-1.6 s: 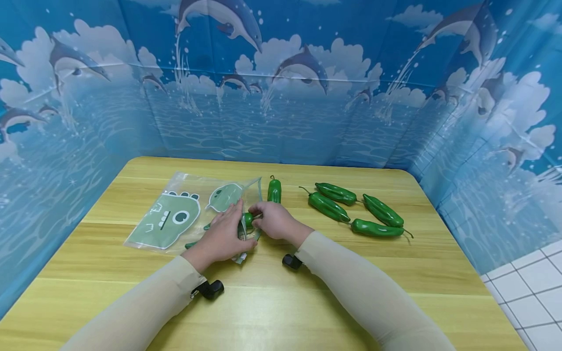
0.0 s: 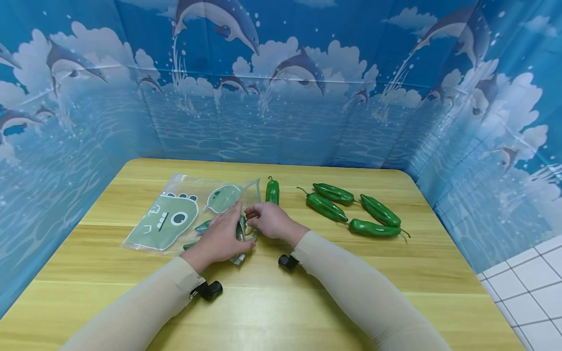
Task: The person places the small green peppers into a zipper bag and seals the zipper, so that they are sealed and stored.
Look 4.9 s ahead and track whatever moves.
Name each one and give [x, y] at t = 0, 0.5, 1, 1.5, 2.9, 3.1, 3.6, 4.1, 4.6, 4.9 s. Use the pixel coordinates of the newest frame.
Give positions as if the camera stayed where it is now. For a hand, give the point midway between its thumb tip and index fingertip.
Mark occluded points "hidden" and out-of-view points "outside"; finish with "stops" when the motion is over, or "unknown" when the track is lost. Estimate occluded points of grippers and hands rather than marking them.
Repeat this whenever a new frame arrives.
right hand: [254, 218] [266, 207] [283, 196] [301, 190] [331, 203] [332, 204] [332, 208] stops

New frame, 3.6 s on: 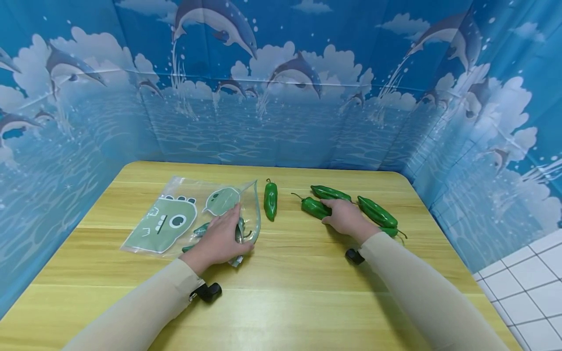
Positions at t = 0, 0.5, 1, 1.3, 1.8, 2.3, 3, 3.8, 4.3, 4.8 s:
small green pepper: [321, 211] [320, 211] [320, 211] [320, 211] [320, 211] [316, 209] [282, 205] [276, 209] [263, 212] [257, 211]
right hand: [330, 209] [330, 209] [330, 210] [329, 210] [329, 210] [326, 205] [294, 202] [288, 205] [274, 208] [273, 208]

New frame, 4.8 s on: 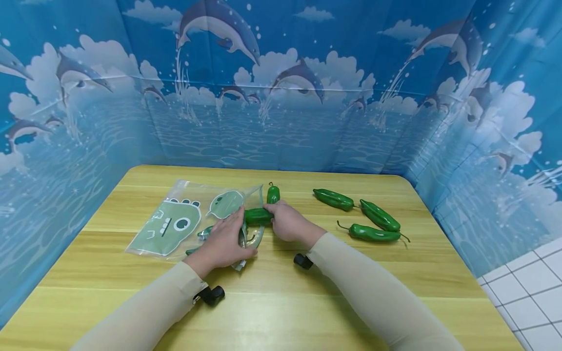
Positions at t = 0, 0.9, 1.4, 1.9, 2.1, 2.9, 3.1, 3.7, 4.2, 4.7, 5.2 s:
small green pepper: [260, 215] [249, 218] [243, 221] [241, 223] [240, 223] [241, 222] [239, 222] [227, 221] [221, 221] [218, 220] [216, 220]
right hand: [276, 212] [267, 214] [262, 217] [263, 219] [263, 219] [264, 218] [262, 218] [256, 221] [252, 224] stops

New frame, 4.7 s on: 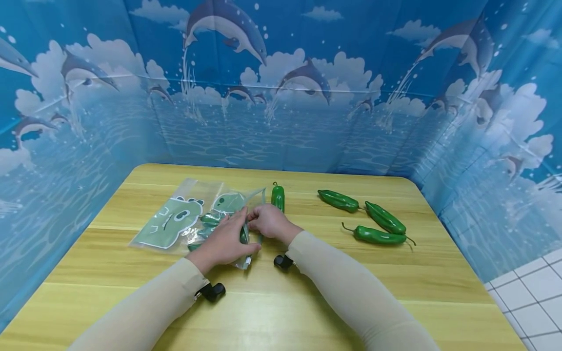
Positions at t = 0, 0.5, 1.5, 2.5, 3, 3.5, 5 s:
right hand: [255, 225] [256, 224] [265, 216] [298, 199] [327, 194] [362, 197] [393, 216]

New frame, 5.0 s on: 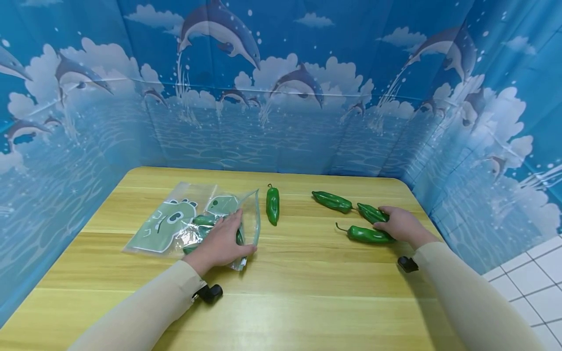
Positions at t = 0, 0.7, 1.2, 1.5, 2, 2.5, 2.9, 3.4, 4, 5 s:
small green pepper: [378, 217] [378, 217] [379, 216] [378, 217] [378, 216] [379, 217] [385, 207] [347, 189] [281, 205] [256, 219]
right hand: [385, 216] [388, 217] [388, 216] [388, 217] [388, 216] [389, 216] [395, 209] [355, 191] [295, 205] [270, 217]

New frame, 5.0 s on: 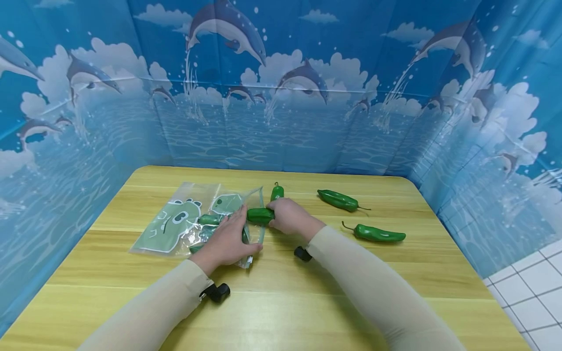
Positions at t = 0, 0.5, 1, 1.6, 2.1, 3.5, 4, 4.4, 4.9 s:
small green pepper: [261, 215] [253, 218] [251, 217] [247, 216] [245, 217] [239, 217] [236, 217] [231, 217] [229, 217]

